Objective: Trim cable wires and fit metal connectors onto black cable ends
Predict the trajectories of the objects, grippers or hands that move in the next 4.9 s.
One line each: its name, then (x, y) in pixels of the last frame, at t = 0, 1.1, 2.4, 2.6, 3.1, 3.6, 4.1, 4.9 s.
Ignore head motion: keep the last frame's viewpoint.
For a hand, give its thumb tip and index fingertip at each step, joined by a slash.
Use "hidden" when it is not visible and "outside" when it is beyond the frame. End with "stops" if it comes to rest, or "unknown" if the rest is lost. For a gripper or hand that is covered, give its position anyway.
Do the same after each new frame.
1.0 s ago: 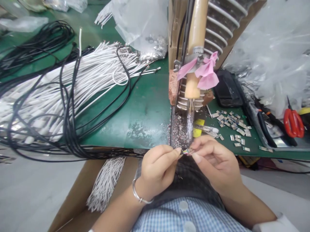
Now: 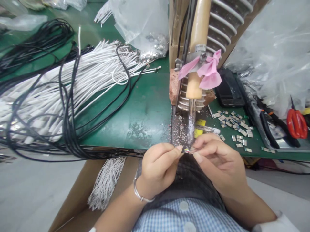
black cable with metal connector: (186, 150) (186, 150) (185, 151) (186, 150) (186, 150) (185, 153) (185, 154) (188, 164)
left hand: (175, 154)/(184, 153) (174, 154)/(183, 152) (174, 155)/(183, 153) (174, 154)/(182, 152) (175, 155)/(183, 152) (175, 158)/(182, 155) (176, 159)/(183, 156) (176, 166)/(186, 164)
right hand: (196, 154)/(196, 161) (195, 155)/(196, 161) (196, 156)/(196, 162) (195, 155)/(196, 161) (196, 155)/(196, 161) (195, 158)/(195, 164) (197, 160)/(196, 165) (199, 165)/(201, 174)

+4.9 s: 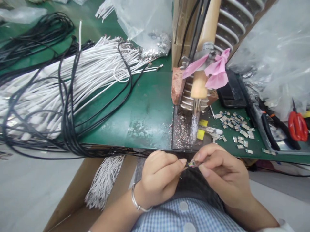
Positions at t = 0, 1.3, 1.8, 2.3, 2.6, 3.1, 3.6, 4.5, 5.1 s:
black cable with metal connector: (189, 164) (191, 166) (189, 153) (189, 151) (189, 151) (189, 151) (189, 154) (191, 165) (192, 173)
thin solder wire: hidden (196, 160) (194, 151) (195, 149) (195, 149) (196, 149) (194, 153) hidden hidden
left hand: (178, 166)/(188, 165) (183, 168)/(189, 168) (181, 158)/(187, 158) (180, 155)/(186, 155) (181, 155)/(187, 155) (181, 154)/(187, 154) (180, 159)/(186, 159) (185, 166)/(188, 169) (184, 175)/(191, 175)
right hand: (201, 166)/(204, 175) (200, 165)/(202, 163) (199, 160)/(199, 164) (200, 158)/(200, 162) (200, 159)/(199, 164) (200, 159)/(198, 166) (200, 163)/(197, 170) (201, 167)/(206, 175) (192, 178)/(197, 178)

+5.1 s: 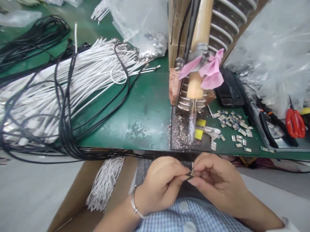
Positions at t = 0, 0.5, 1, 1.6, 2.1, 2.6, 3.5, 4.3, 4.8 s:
black cable with metal connector: (191, 173) (191, 170) (188, 167) (179, 172) (167, 182) (180, 178) (180, 173) (176, 170) (180, 166)
red-handled scissors: (294, 121) (294, 121) (294, 121) (294, 121) hidden hidden (198, 189) (192, 198) (195, 193)
left hand: (183, 175)/(189, 176) (182, 175)/(189, 175) (183, 170)/(186, 174) (171, 170)/(173, 173) (160, 190)/(170, 180) (179, 182)/(178, 187) (178, 177)/(177, 184) (174, 173)/(179, 177) (179, 172)/(184, 177)
right hand: (191, 178)/(196, 178) (197, 171)/(201, 177) (196, 166)/(197, 167) (280, 131)/(277, 135) unknown

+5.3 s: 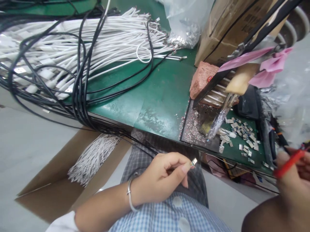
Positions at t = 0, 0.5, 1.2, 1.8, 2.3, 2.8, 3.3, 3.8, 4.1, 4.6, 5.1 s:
black cable with metal connector: (193, 163) (196, 160) (201, 147) (203, 143) (203, 143) (201, 145) (201, 148) (202, 146) stops
red-handled scissors: (288, 164) (288, 142) stops
left hand: (191, 166)/(190, 177) (194, 161)/(194, 171) (202, 149)/(196, 158) (204, 143)/(200, 152) (204, 144)/(201, 154) (202, 146)/(198, 154) (190, 150)/(199, 150) (188, 150)/(200, 148) stops
right hand: (272, 153)/(281, 150) (222, 170)/(220, 165) (210, 157)/(213, 161) (209, 152)/(211, 156) (209, 152)/(212, 156) (207, 154)/(210, 158) (209, 155)/(212, 160) (208, 155)/(211, 159) (209, 152)/(212, 158) stops

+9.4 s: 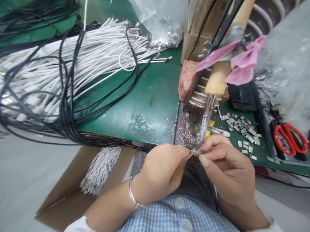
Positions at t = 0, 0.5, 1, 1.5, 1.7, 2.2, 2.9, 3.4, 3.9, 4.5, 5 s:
black cable with metal connector: (193, 152) (193, 155) (194, 165) (192, 168) (189, 169) (180, 168) (169, 163) (168, 163) (173, 163) (185, 160) (195, 155)
metal clip with yellow sponge: (213, 130) (213, 130) (213, 130) (213, 130) (213, 130) (213, 130) (215, 149) (216, 148) (225, 150) (215, 133) (215, 130)
left hand: (181, 156)/(190, 157) (180, 160)/(188, 159) (178, 167)/(191, 168) (179, 171)/(187, 173) (177, 172)/(185, 174) (169, 170)/(176, 170) (162, 165)/(167, 167) (161, 164)/(164, 165) (166, 163)/(172, 166) (176, 161)/(182, 163) (184, 157)/(190, 160)
right hand: (201, 156)/(203, 165) (201, 163)/(203, 170) (206, 176)/(206, 181) (219, 168)/(222, 175) (241, 152)/(248, 155) (222, 133)/(223, 128) (226, 161)/(228, 155) (238, 154)/(229, 149) (235, 167)/(240, 159) (225, 146)/(226, 134) (204, 165)/(206, 170)

